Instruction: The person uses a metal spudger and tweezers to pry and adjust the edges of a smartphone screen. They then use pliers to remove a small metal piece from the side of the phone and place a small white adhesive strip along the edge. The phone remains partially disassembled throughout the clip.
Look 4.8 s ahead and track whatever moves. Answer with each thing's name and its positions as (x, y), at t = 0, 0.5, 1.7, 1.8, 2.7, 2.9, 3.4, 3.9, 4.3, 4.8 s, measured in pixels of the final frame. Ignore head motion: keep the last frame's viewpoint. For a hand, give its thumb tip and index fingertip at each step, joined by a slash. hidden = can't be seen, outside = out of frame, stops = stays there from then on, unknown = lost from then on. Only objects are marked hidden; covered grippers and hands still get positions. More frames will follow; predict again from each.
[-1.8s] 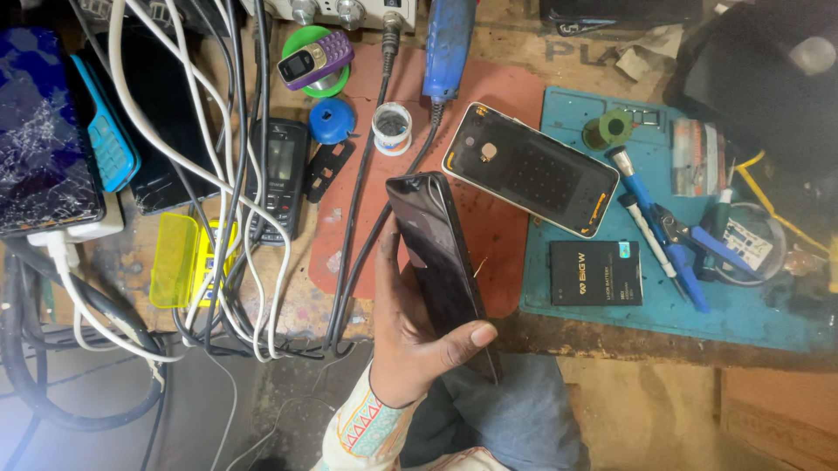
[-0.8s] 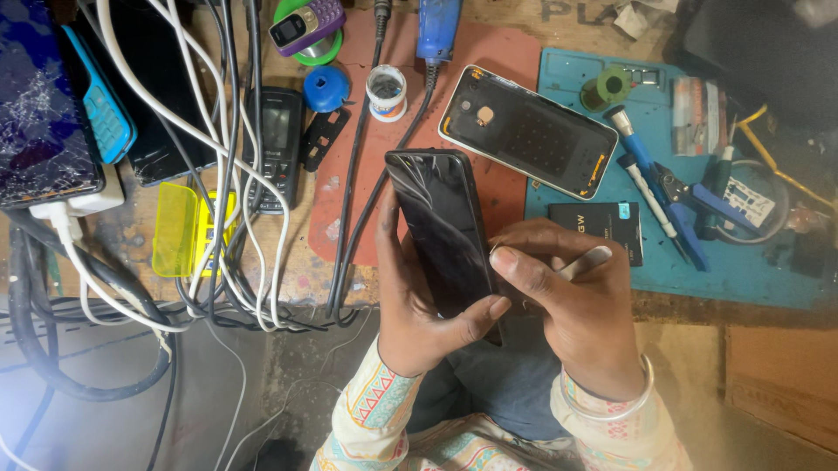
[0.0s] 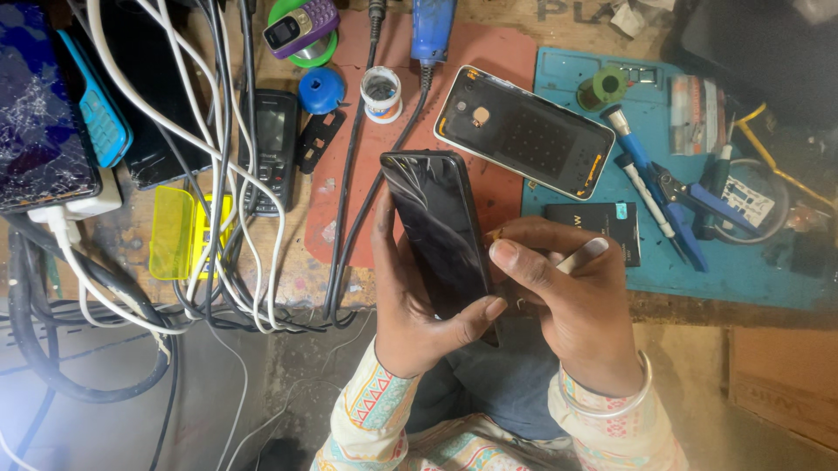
black smartphone with orange label: (440, 242) (440, 243) (438, 248) (438, 248) (431, 248) (433, 249) (420, 250) (422, 255) (433, 247) (439, 240)
curved metal tweezers: (572, 262) (571, 262) (575, 256) (567, 254) (498, 237) (485, 223) (486, 224) stops
blue-handled cutting pliers: (687, 205) (687, 205) (687, 205) (687, 205) (687, 205) (687, 205) (687, 205) (687, 205) (758, 211) (544, 242)
left hand: (496, 308)/(392, 179) (497, 308)/(393, 178) (490, 308)/(388, 184) (490, 305)/(385, 183) (484, 308)/(384, 185) (483, 309)/(385, 184) (465, 311)/(378, 191) (465, 313)/(378, 193) (477, 305)/(392, 180) (481, 300)/(400, 175)
right hand: (508, 250)/(500, 241) (511, 255)/(505, 242) (526, 252)/(508, 213) (567, 248)/(550, 218) (500, 268)/(489, 221) (487, 261)/(474, 215) (505, 262)/(493, 221) (675, 228)/(722, 195) (728, 230)/(751, 194) (512, 264)/(549, 192)

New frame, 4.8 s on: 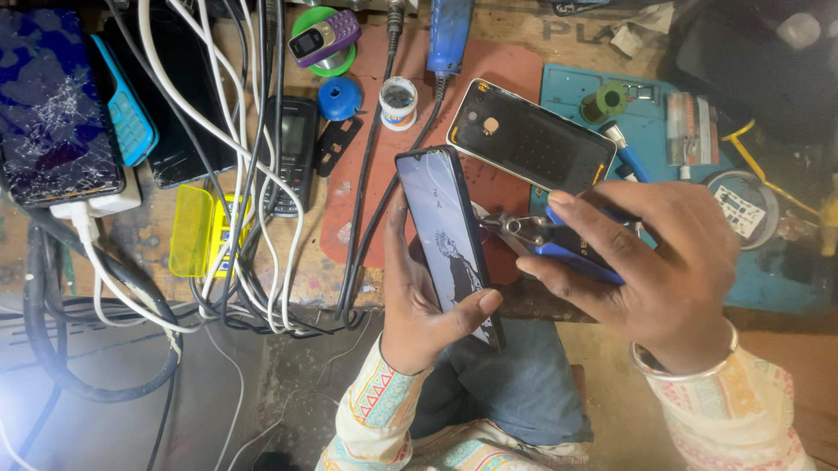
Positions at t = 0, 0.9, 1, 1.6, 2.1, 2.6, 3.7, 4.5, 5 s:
blue-handled cutting pliers: (557, 241) (555, 236) (554, 235) (554, 237) (553, 232) (551, 213) (565, 216) (534, 227) (536, 222)
left hand: (490, 301)/(411, 180) (495, 307)/(417, 184) (493, 306)/(417, 186) (491, 308)/(431, 185) (491, 305)/(430, 184) (494, 287)/(425, 183) (476, 297)/(421, 185) (484, 298)/(424, 181) (491, 300)/(430, 182)
right hand: (521, 265)/(559, 196) (523, 258)/(548, 203) (526, 257)/(548, 204) (523, 259)/(551, 208) (525, 247)/(550, 190) (523, 222)/(559, 182) (558, 232)/(565, 160) (509, 244)/(527, 176) (523, 219)/(537, 180)

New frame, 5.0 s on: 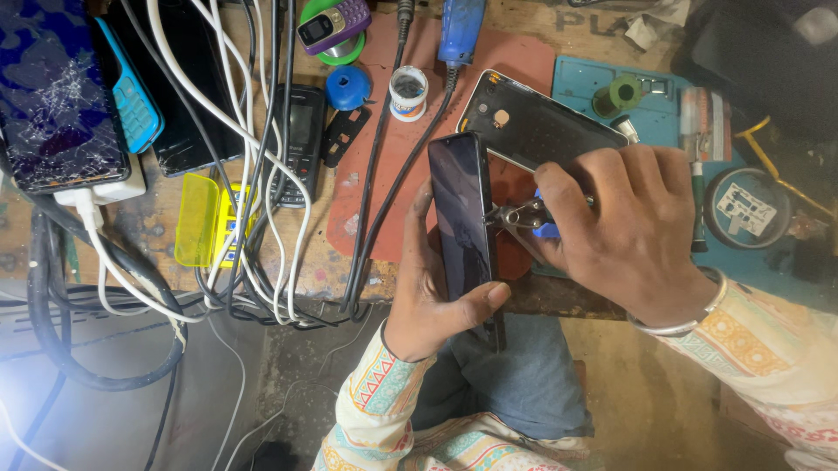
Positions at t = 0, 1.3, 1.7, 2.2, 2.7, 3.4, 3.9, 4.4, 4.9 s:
blue-handled cutting pliers: (546, 217) (719, 181) (708, 189) stops
small gold metal strip: hidden hidden hidden hidden (507, 237) (513, 233) (513, 233) (489, 235) (472, 230)
left hand: (498, 295)/(437, 175) (486, 295)/(429, 180) (495, 297)/(420, 179) (497, 303)/(427, 177) (506, 300)/(428, 174) (507, 299)/(427, 176) (507, 300)/(428, 174) (488, 297)/(422, 176) (448, 288)/(474, 192)
right hand: (531, 214)/(548, 174) (689, 197)/(730, 165) (629, 233)/(630, 212) (511, 258)/(501, 241) (519, 255)/(515, 237) (525, 248)/(520, 235) (524, 247)/(520, 233) (531, 259)/(514, 236) (515, 242)/(516, 213)

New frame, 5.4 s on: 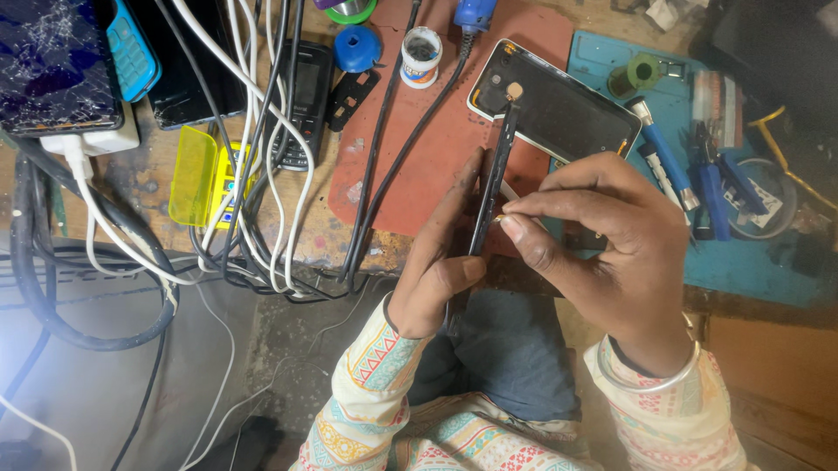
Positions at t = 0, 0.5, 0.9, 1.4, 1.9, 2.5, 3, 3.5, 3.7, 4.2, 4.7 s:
black smartphone with orange label: (486, 209) (494, 207) (495, 207) (499, 204) (493, 222) (495, 226) (435, 213) (447, 218) stops
curved metal tweezers: (509, 194) (509, 194) (509, 194) (509, 194) (509, 194) (509, 194) (509, 194) (509, 204) (512, 209) (560, 202) (536, 194)
small gold metal strip: (500, 217) (504, 210) (503, 214) (501, 217) (501, 221) (502, 232) (438, 205) (451, 210) (452, 207) (453, 212) hidden
left hand: (469, 277)/(474, 158) (488, 276)/(472, 155) (490, 276)/(472, 157) (492, 246)/(473, 151) (491, 235)/(488, 159) (493, 243)/(477, 157) (422, 233)/(431, 163) (440, 237)/(416, 151) (441, 235)/(416, 148) (440, 241)/(411, 155) (444, 242)/(417, 154)
right hand: (512, 225)/(518, 202) (521, 215)/(520, 195) (518, 218)/(523, 194) (514, 220)/(525, 198) (543, 220)/(552, 196) (526, 256)/(514, 238) (523, 245)/(530, 220) (522, 196)/(530, 184) (508, 211)/(516, 193) (542, 223)/(576, 166) (480, 211)/(542, 133)

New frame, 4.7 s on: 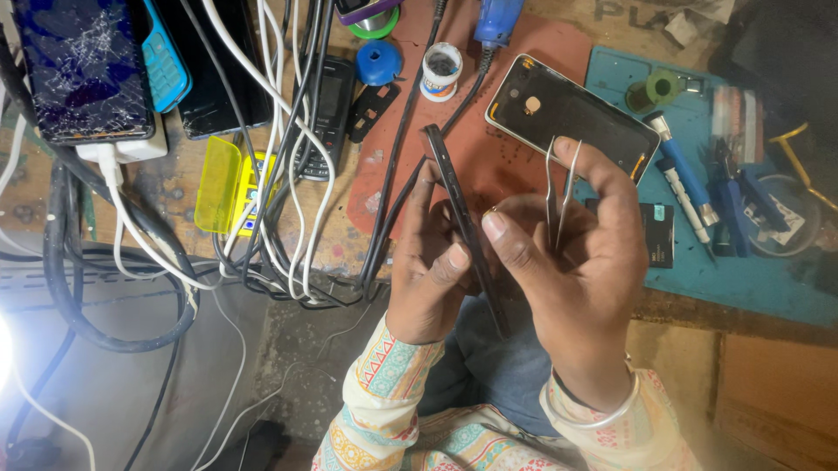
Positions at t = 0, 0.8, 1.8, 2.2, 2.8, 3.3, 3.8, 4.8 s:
curved metal tweezers: (557, 209) (636, 278) (586, 305) (612, 309) (627, 284) (627, 268) stops
left hand: (460, 253)/(433, 165) (449, 251)/(440, 171) (489, 264)/(433, 166) (496, 262)/(430, 169) (503, 261)/(435, 164) (504, 264)/(434, 167) (506, 271)/(433, 167) (505, 271)/(430, 167)
right hand: (497, 222)/(560, 147) (671, 266)/(626, 211) (529, 288)/(537, 266) (528, 265)/(599, 244) (537, 254)/(612, 230) (533, 256)/(603, 231) (535, 255)/(605, 245) (530, 256)/(600, 249)

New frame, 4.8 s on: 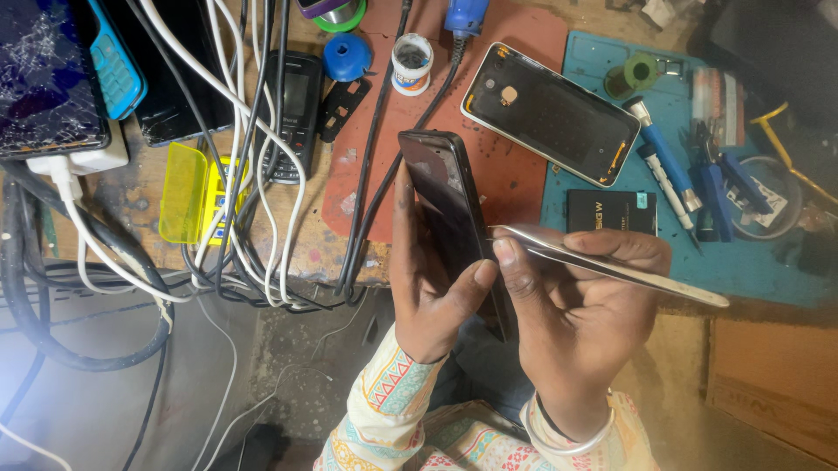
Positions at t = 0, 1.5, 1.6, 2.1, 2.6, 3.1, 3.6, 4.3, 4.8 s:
black smartphone with orange label: (456, 230) (431, 228) (427, 229) (416, 230) (408, 226) (400, 223) (391, 222) stops
curved metal tweezers: (605, 266) (722, 263) (733, 272) (784, 313) (692, 324) (674, 324) (666, 276) (603, 223) (603, 223)
left hand: (489, 267)/(408, 163) (437, 251)/(395, 170) (427, 249)/(397, 173) (422, 245)/(396, 167) (415, 241)/(401, 187) (401, 241)/(402, 193) (390, 243)/(389, 184) (380, 246)/(387, 206) (386, 242)/(391, 190)
right hand: (512, 252)/(582, 242) (640, 258)/(718, 231) (795, 244)/outside (674, 296)/(794, 276) (595, 318)/(672, 280) (599, 322)/(630, 294) (600, 273)/(606, 275) (742, 232)/(757, 231) (716, 220)/(721, 220)

